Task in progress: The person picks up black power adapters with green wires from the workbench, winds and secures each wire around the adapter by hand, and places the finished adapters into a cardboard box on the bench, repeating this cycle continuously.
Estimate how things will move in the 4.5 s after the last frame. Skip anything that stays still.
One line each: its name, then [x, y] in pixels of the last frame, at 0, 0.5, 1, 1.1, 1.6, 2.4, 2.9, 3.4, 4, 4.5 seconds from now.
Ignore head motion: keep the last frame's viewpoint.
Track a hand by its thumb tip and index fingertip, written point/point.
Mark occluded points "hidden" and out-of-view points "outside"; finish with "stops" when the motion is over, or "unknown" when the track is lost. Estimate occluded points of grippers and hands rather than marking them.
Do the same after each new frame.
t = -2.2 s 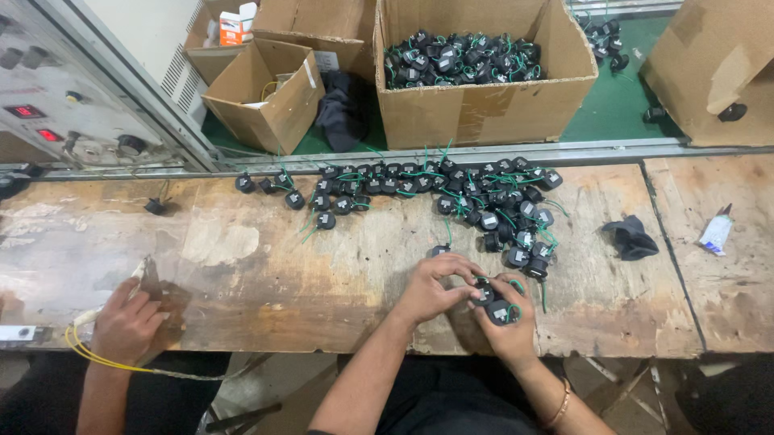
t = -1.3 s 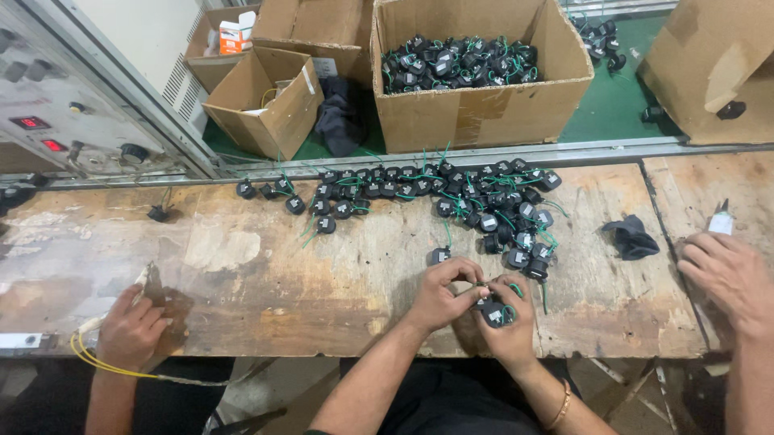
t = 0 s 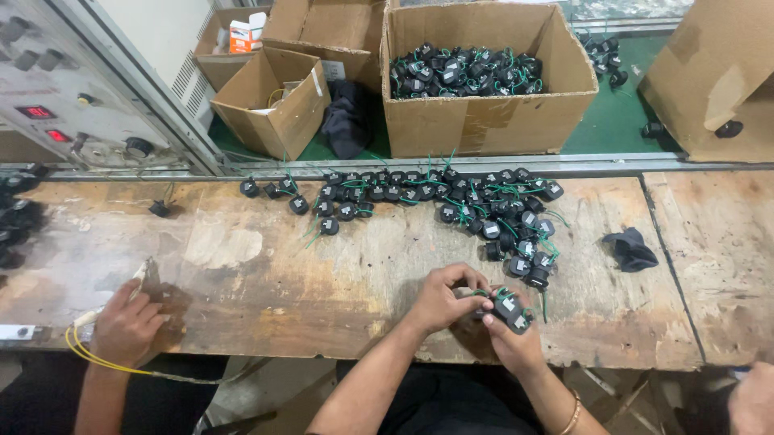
bunch of black adapters with green wires: [509, 312] [509, 278] [450, 76] hidden hidden hidden hidden hidden hidden hidden
black adapter with green wire: [483, 309] [484, 290] hidden hidden hidden hidden hidden hidden hidden hidden
black adapter with green wire: [449, 214] [449, 214] [449, 214] [449, 214] [444, 212] [467, 280] [483, 299] [481, 304] [489, 309] [492, 308]
left hand: [487, 302]/[473, 293] [442, 245]/[434, 240] [452, 243]/[443, 235] [453, 244]/[445, 235] [454, 246]/[446, 212] [471, 265]/[478, 266] [481, 278]/[489, 271] [487, 289]/[470, 282] [459, 245]/[459, 233] [447, 247]/[449, 241]
right hand: [488, 318]/[499, 291] [495, 296]/[499, 260] [462, 61]/[465, 36] [461, 78]/[459, 67] [467, 317]/[465, 310] [479, 314]/[491, 271] [484, 311]/[483, 291] [475, 316]/[484, 288] [472, 312]/[481, 286] [476, 308]/[485, 282]

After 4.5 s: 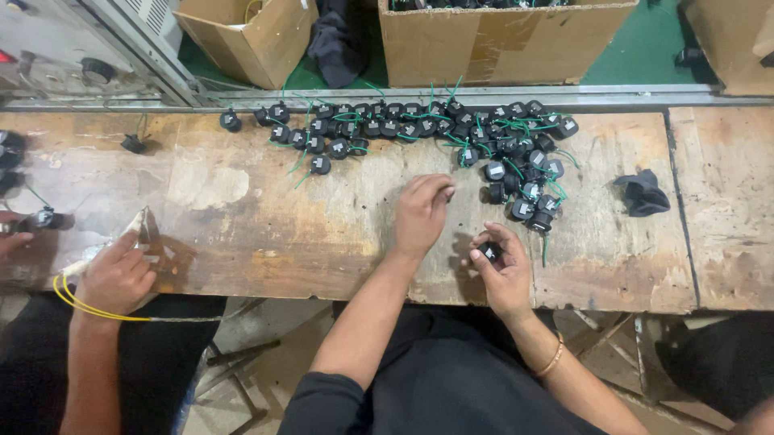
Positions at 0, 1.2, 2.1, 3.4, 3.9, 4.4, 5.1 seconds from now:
black adapter with green wire: [490, 253] [486, 256] [484, 256] [496, 268] [498, 269] [523, 260] [522, 252]
black adapter with green wire: [468, 156] [468, 156] [475, 242] [481, 248] [479, 253] [503, 246] [510, 232]
black adapter with green wire: hidden hidden hidden [426, 128] [426, 128] [427, 126] [490, 251]
left hand: [446, 189]/[450, 183] [474, 197]/[476, 165] [478, 233]/[489, 230] [476, 228]/[485, 225] [483, 239]/[468, 230] [443, 159]/[444, 125] [497, 227]/[500, 219]
right hand: [474, 253]/[485, 226] [468, 262]/[478, 241] [468, 267]/[474, 246] [466, 263]/[480, 235] [468, 264]/[478, 241] [514, 261]/[498, 239] [508, 253]/[505, 223]

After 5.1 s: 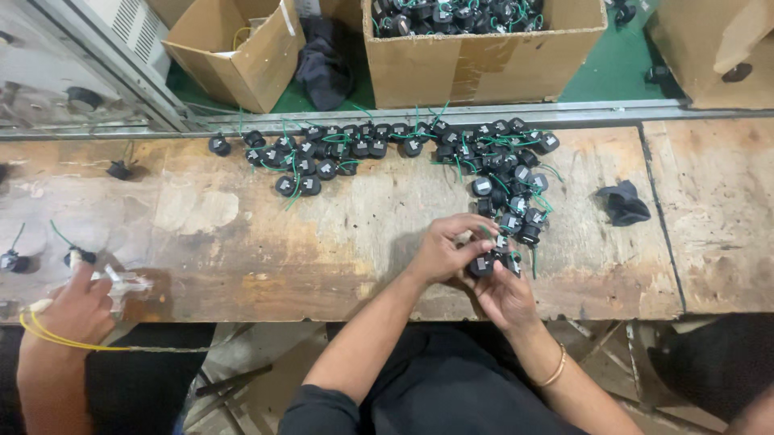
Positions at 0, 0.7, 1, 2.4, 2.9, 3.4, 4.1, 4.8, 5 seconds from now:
black adapter with green wire: [411, 147] [411, 147] [411, 147] [481, 261] [490, 254] [483, 256] [473, 265] stops
black adapter with green wire: hidden hidden hidden hidden hidden [384, 131] [383, 139] [414, 188] [413, 188]
left hand: [487, 241]/[490, 233] [485, 254]/[471, 244] [478, 247]/[467, 241] [486, 249]/[485, 232] [480, 241]/[486, 236] [490, 246]/[479, 236] [406, 165]/[401, 149] [421, 185]/[416, 169] [421, 181]/[400, 160]
right hand: [499, 266]/[494, 236] [488, 272]/[497, 243] [489, 274]/[497, 243] [498, 262]/[504, 228] [502, 265]/[510, 232] [490, 268]/[505, 236] [500, 264]/[495, 230] stops

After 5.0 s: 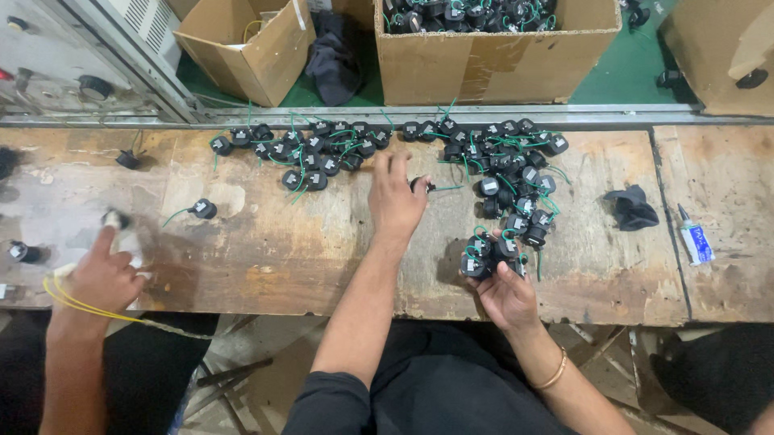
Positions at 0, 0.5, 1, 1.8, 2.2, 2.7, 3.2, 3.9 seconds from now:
black adapter with green wire: [420, 186] [420, 201] [420, 201] [420, 201] [420, 201] [423, 203] [428, 189] [473, 221]
black adapter with green wire: hidden [411, 179] [476, 246] [468, 245] [485, 252] [470, 251] hidden hidden
bunch of black adapters with green wires: [493, 256] [492, 256] [492, 259] [498, 261] [503, 262] [493, 246] outside hidden
left hand: [427, 179]/[407, 158] [408, 170]/[408, 162] [493, 232]/[493, 224] [487, 259]/[477, 243] [502, 262]/[500, 243] [447, 206]/[442, 193] [446, 186]/[436, 185] [478, 213]/[479, 204]
right hand: [502, 266]/[496, 233] [503, 265]/[496, 231] [488, 265]/[495, 227] [475, 271]/[498, 227] [489, 269]/[501, 232] [492, 252]/[499, 219] outside [469, 263]/[490, 213]

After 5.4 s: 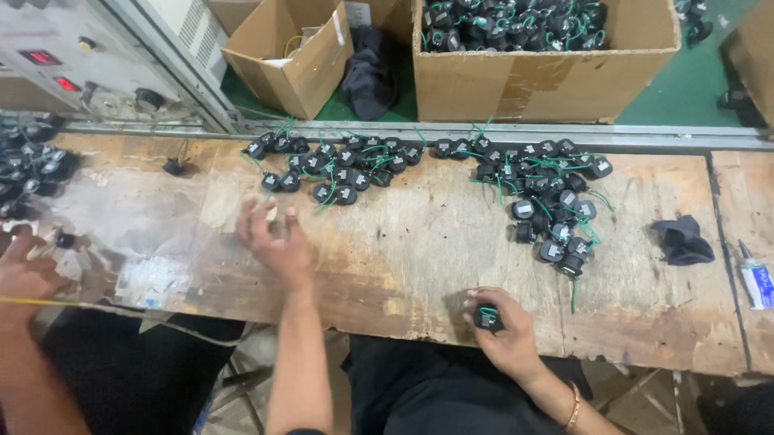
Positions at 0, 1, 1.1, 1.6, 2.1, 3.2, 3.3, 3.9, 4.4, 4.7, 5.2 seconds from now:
black adapter with green wire: [487, 318] [473, 315] [476, 315] [486, 311] [486, 305] [483, 322] [486, 321] [487, 310] [493, 306] [486, 311] [498, 300]
black adapter with green wire: hidden hidden hidden [422, 235] [426, 293] [461, 317] [465, 316] [468, 302] [476, 298] [467, 304] [482, 296]
black adapter with green wire: hidden hidden hidden hidden hidden [402, 187] [402, 187] [391, 225] [384, 224] [383, 226] [382, 231]
pile of black adapters with green wires: [339, 163] [462, 211] [464, 217] stops
left hand: [295, 209]/[273, 200] [462, 209]/[441, 175] [450, 211]/[440, 185] [419, 256]/[423, 244] [418, 282]/[424, 270] [447, 290]/[432, 289] [427, 257]/[417, 260] [399, 222]/[394, 204] [398, 219]/[389, 208] [401, 217]/[391, 214] [404, 216]/[395, 217]
right hand: [468, 317]/[473, 300] [455, 319]/[460, 302] [456, 319]/[462, 301] [472, 316]/[472, 290] [466, 317]/[472, 281] [464, 329]/[463, 303] [465, 328]/[465, 301] [463, 319]/[469, 291] [463, 312]/[473, 281] [457, 318]/[467, 290] [468, 305]/[490, 276]

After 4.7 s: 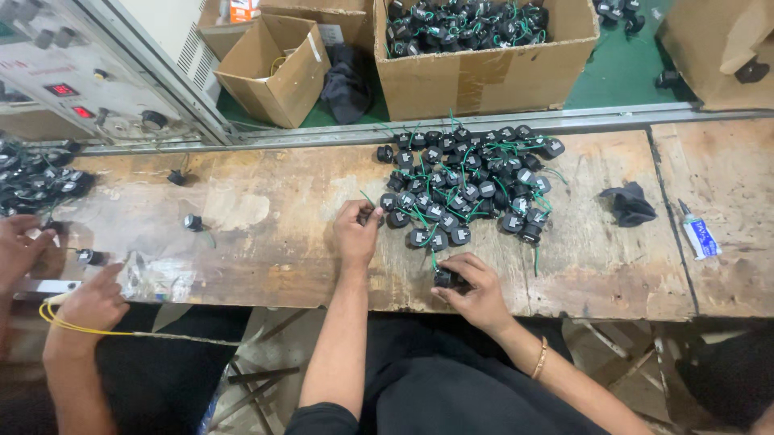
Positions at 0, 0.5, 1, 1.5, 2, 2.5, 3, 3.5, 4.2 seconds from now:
black adapter with green wire: [444, 278] [458, 271] [477, 274] [461, 287] [480, 288] [484, 291] [489, 282] [492, 279] [469, 298]
black adapter with green wire: [364, 215] [363, 219] [404, 242] [451, 274] [467, 277] [467, 280] [471, 272] [473, 267] hidden
black adapter with green wire: hidden hidden [389, 202] [389, 202] [389, 202] [383, 215] [360, 264] [367, 258] [450, 283]
left hand: [382, 207]/[372, 205] [383, 205]/[376, 207] [396, 238]/[393, 231] [441, 285]/[446, 274] [428, 269]/[419, 262] [385, 235]/[387, 209] [367, 263]/[363, 239] [355, 262]/[348, 248] [449, 293]/[439, 284]
right hand: [436, 291]/[443, 265] [447, 281]/[463, 252] [457, 286]/[459, 261] [453, 306]/[454, 276] [456, 306]/[470, 280] [452, 296]/[453, 282] [460, 286]/[457, 271] [466, 282]/[463, 258] [445, 301]/[446, 278]

